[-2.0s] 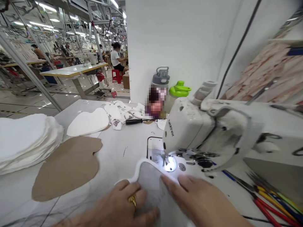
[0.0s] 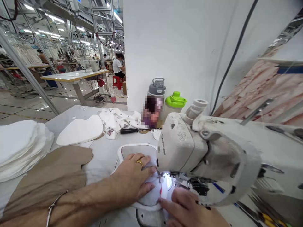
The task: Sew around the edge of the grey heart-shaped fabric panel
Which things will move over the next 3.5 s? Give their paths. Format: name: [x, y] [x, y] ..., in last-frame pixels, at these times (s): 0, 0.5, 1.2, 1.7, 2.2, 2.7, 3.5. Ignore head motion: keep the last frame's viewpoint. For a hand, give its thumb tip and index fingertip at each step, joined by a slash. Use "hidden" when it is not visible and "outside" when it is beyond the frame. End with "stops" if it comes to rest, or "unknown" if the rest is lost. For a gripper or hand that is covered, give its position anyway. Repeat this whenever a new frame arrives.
grey heart-shaped fabric panel with white edging: [141, 175] [138, 169] [131, 178] [132, 192] [135, 188] [135, 179] [131, 178]
left hand: [153, 185]/[154, 176] [149, 184]/[159, 186] [150, 187]/[157, 179] [158, 198]/[158, 176] [154, 209]/[156, 182] [152, 193]/[158, 188] [150, 181]/[152, 173]

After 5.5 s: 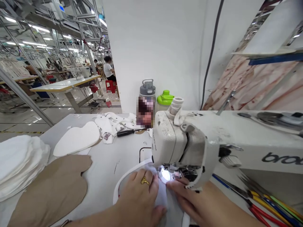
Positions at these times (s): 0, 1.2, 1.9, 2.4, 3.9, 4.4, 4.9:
grey heart-shaped fabric panel with white edging: [149, 202] [144, 191] [143, 184] [141, 176] [136, 161] [133, 172] [131, 179]
left hand: [165, 209]/[158, 177] [154, 201]/[158, 188] [150, 216]/[154, 187] [144, 206]/[154, 184] [138, 181]/[154, 171] [152, 197]/[156, 175] [147, 183]/[157, 178]

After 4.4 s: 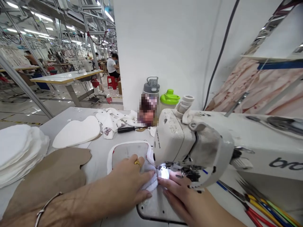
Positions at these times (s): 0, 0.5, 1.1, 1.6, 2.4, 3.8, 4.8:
grey heart-shaped fabric panel with white edging: [132, 169] [131, 176] [132, 188] [133, 185] [133, 176] [132, 177] [134, 191]
left hand: [151, 194]/[155, 173] [146, 181]/[156, 176] [151, 186]/[154, 171] [153, 197]/[154, 173] [154, 182]/[153, 167] [149, 182]/[154, 170] [154, 195]/[155, 174]

